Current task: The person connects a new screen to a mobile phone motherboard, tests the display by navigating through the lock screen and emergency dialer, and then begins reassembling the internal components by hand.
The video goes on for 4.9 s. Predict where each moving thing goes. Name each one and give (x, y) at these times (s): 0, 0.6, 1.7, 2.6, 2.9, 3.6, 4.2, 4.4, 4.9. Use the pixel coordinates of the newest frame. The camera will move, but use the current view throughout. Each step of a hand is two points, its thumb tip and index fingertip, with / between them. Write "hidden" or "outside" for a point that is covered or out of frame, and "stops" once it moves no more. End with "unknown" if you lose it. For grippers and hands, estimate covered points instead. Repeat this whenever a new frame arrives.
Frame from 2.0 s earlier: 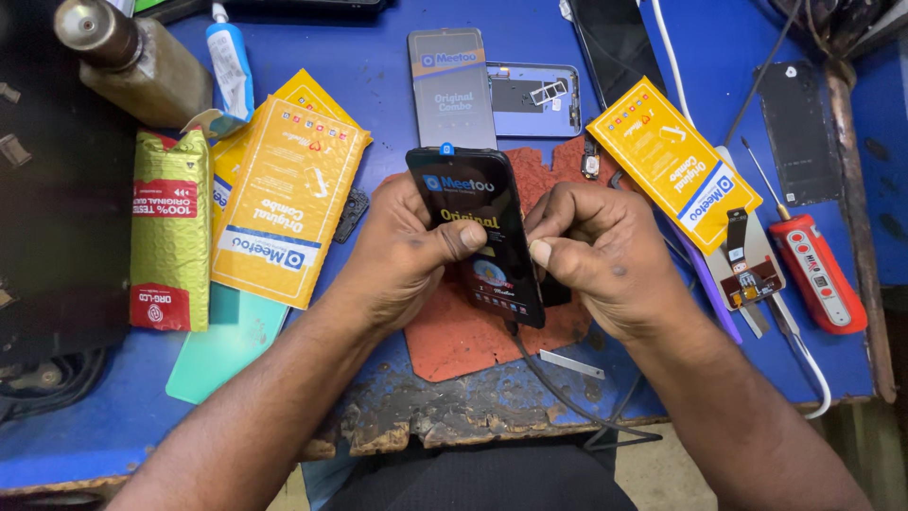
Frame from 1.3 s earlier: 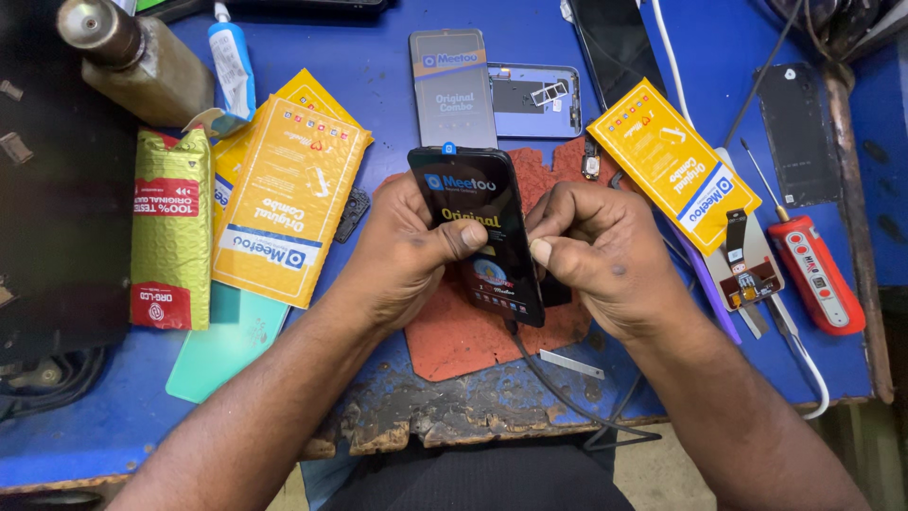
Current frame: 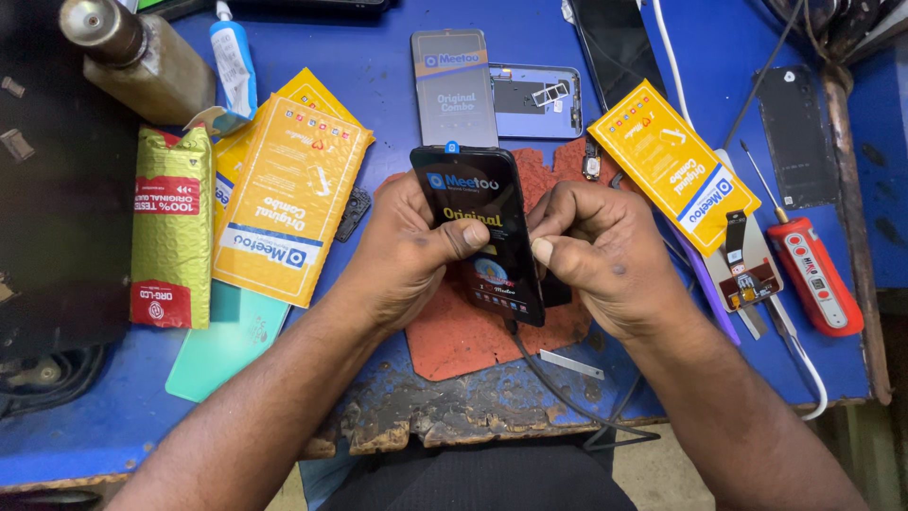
smartphone with new screen and open back: (478, 234) (478, 234) (477, 234) (479, 234) (479, 234) (479, 234) (478, 234) (478, 234) (467, 209)
left hand: (489, 232)/(487, 187) (487, 232)/(488, 189) (488, 231)/(487, 188) (488, 230)/(487, 188) (488, 230)/(487, 188) (488, 230)/(487, 188) (488, 230)/(487, 191) (487, 229)/(486, 190) (473, 196)/(474, 164)
right hand: (539, 246)/(550, 247) (539, 246)/(551, 247) (539, 244)/(550, 248) (538, 246)/(549, 247) (539, 244)/(549, 246) (538, 244)/(550, 248) (537, 245)/(548, 246) (537, 245)/(549, 246) (560, 220)/(542, 219)

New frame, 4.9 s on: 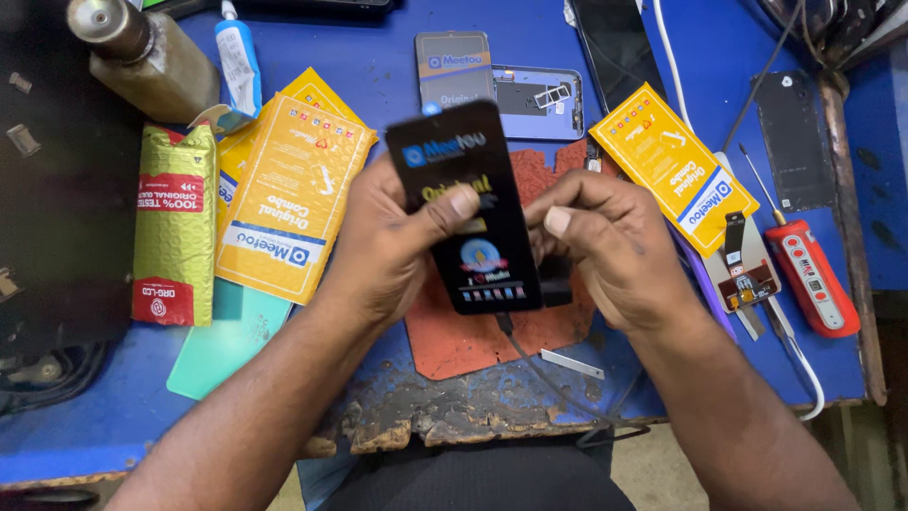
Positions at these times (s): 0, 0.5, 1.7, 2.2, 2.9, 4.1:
smartphone with new screen and open back: (465, 209) (460, 189) (470, 179) (459, 188) (530, 256) (446, 188)
black charging cable: (582, 409) (598, 407) (595, 410) (574, 416) (558, 439) (566, 412)
left hand: (471, 196)/(472, 165) (430, 144)/(455, 145) (396, 127)/(455, 126) (374, 151)/(513, 159) (490, 203)/(574, 260) (366, 132)/(498, 149)
right hand: (557, 219)/(539, 219) (505, 247)/(490, 224) (511, 239)/(496, 213) (501, 248)/(492, 235) (571, 169)/(579, 155) (464, 308)/(468, 301)

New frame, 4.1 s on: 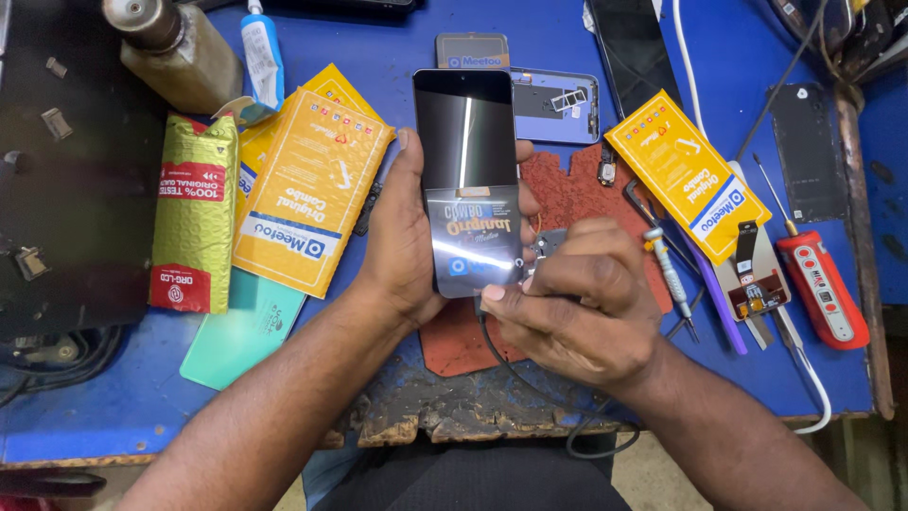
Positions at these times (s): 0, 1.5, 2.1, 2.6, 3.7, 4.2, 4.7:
smartphone with new screen and open back: (470, 185) (497, 203) (499, 203) (540, 246) (535, 239) (467, 163) (487, 167)
black charging cable: (582, 412) (578, 423) (580, 425) (559, 433) (565, 432) (625, 411) (635, 401)
left hand: (393, 126)/(520, 148) (423, 144)/(549, 171) (423, 147)/(547, 168) (483, 196)/(572, 256) (479, 178)/(582, 236) (457, 175)/(476, 132) (489, 190)/(475, 139)
right hand: (482, 304)/(489, 297) (584, 188)/(667, 116) (543, 213)/(602, 113) (542, 229)/(567, 168) (659, 149)/(598, 154) (478, 280)/(502, 199) (535, 246)/(525, 200)

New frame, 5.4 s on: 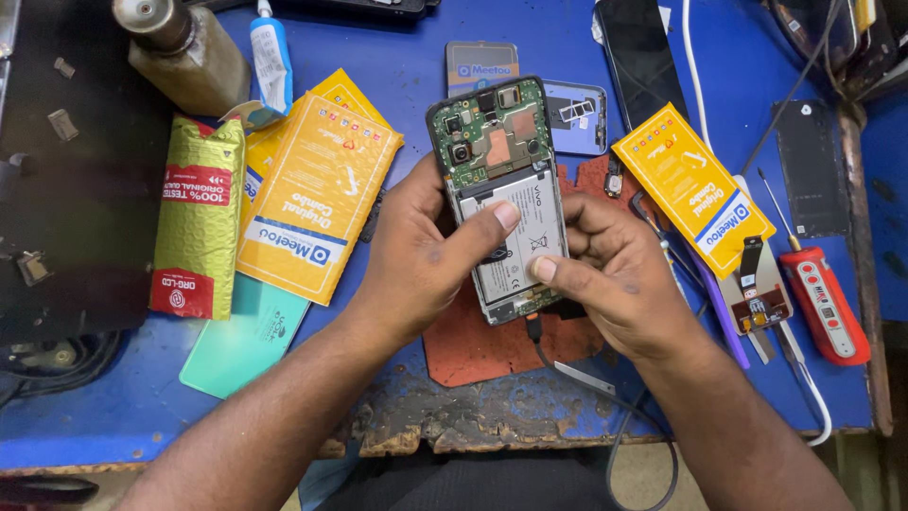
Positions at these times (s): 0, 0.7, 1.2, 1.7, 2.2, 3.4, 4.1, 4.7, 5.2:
smartphone with new screen and open back: (505, 202) (484, 230) (481, 235) (447, 205) (443, 204) (443, 177) (522, 242) (540, 239) (449, 189)
black charging cable: (645, 414) (644, 414) (647, 415) (641, 410) stops
left hand: (507, 210)/(509, 166) (481, 188)/(513, 131) (482, 190)/(507, 143) (437, 153)/(461, 102) (427, 151)/(452, 97) (460, 174)/(487, 102) (535, 260)/(554, 250) (544, 278)/(540, 257) (465, 194)/(493, 123)
right hand: (540, 264)/(530, 225) (531, 286)/(518, 258) (541, 264)/(521, 244) (552, 244)/(511, 236) (560, 247)/(511, 233) (543, 265)/(512, 220) (572, 221)/(582, 209) (575, 237)/(594, 223) (562, 244)/(583, 231)

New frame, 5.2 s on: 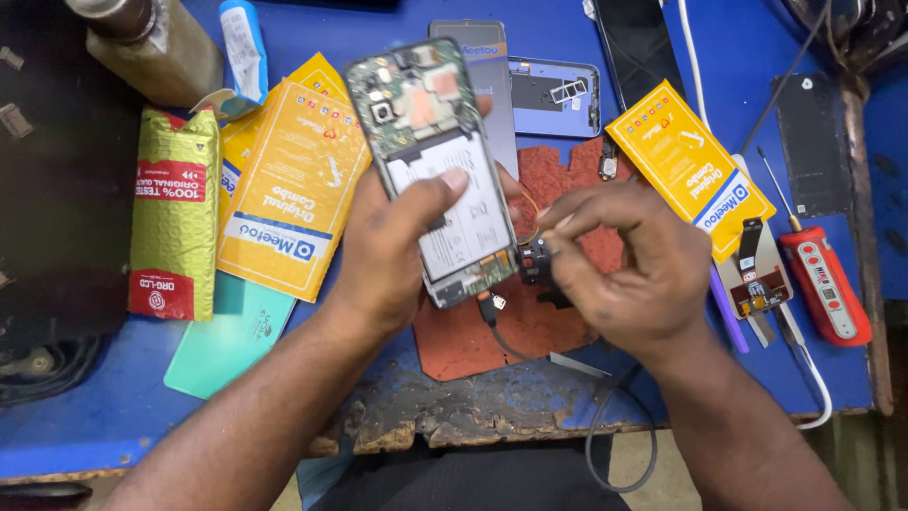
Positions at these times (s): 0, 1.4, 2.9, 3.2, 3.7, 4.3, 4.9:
smartphone with new screen and open back: (433, 176) (409, 165) stops
black charging cable: (630, 397) (617, 389) stops
left hand: (450, 181)/(477, 105) (423, 166)/(449, 87) (421, 173)/(459, 89) stops
right hand: (552, 231)/(574, 218) (533, 245)/(524, 224) (535, 260)/(531, 235) stops

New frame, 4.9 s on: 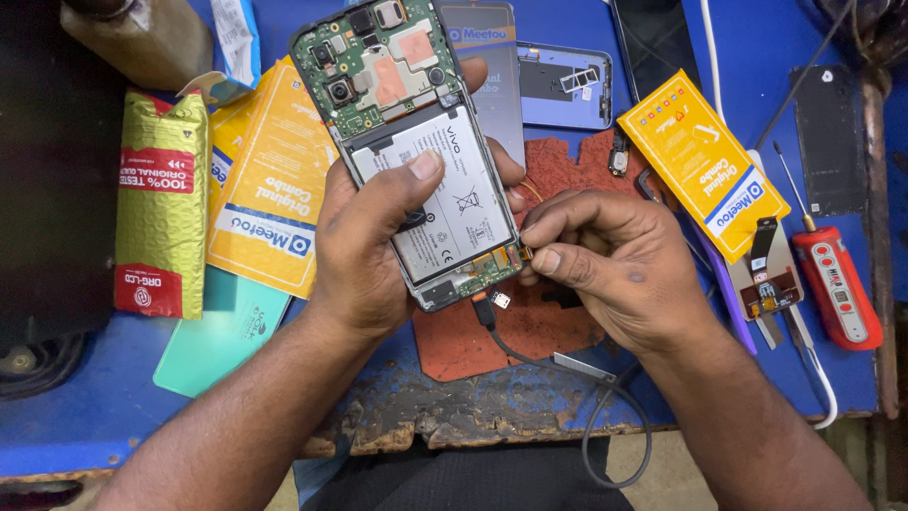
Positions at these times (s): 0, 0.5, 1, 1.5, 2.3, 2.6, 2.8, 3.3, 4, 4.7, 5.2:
smartphone with new screen and open back: (413, 156) (407, 158) (407, 164) (414, 169) (427, 181) (412, 167) (407, 160) (405, 162) (426, 184) (419, 169) (437, 173)
black charging cable: (624, 392) (628, 390) (629, 386) (628, 386) (630, 386) (630, 387) (629, 387) (627, 387) (631, 388) (624, 400) (623, 410)
left hand: (424, 167)/(469, 71) (430, 173)/(461, 70) (451, 216)/(456, 100) (460, 224)/(459, 108) (467, 234)/(474, 126) (452, 227)/(467, 105) (443, 208)/(460, 92) (442, 210)/(460, 94) (466, 239)/(486, 113) (416, 156)/(463, 90) (438, 174)/(483, 99)
right hand: (544, 257)/(537, 236) (529, 264)/(527, 243) (527, 264)/(542, 224) (531, 261)/(530, 224) (524, 264)/(523, 236) (527, 259)/(525, 232) (528, 257)/(526, 226) (526, 258)/(525, 234) (525, 267)/(525, 243) (499, 282)/(513, 254) (506, 287)/(522, 259)

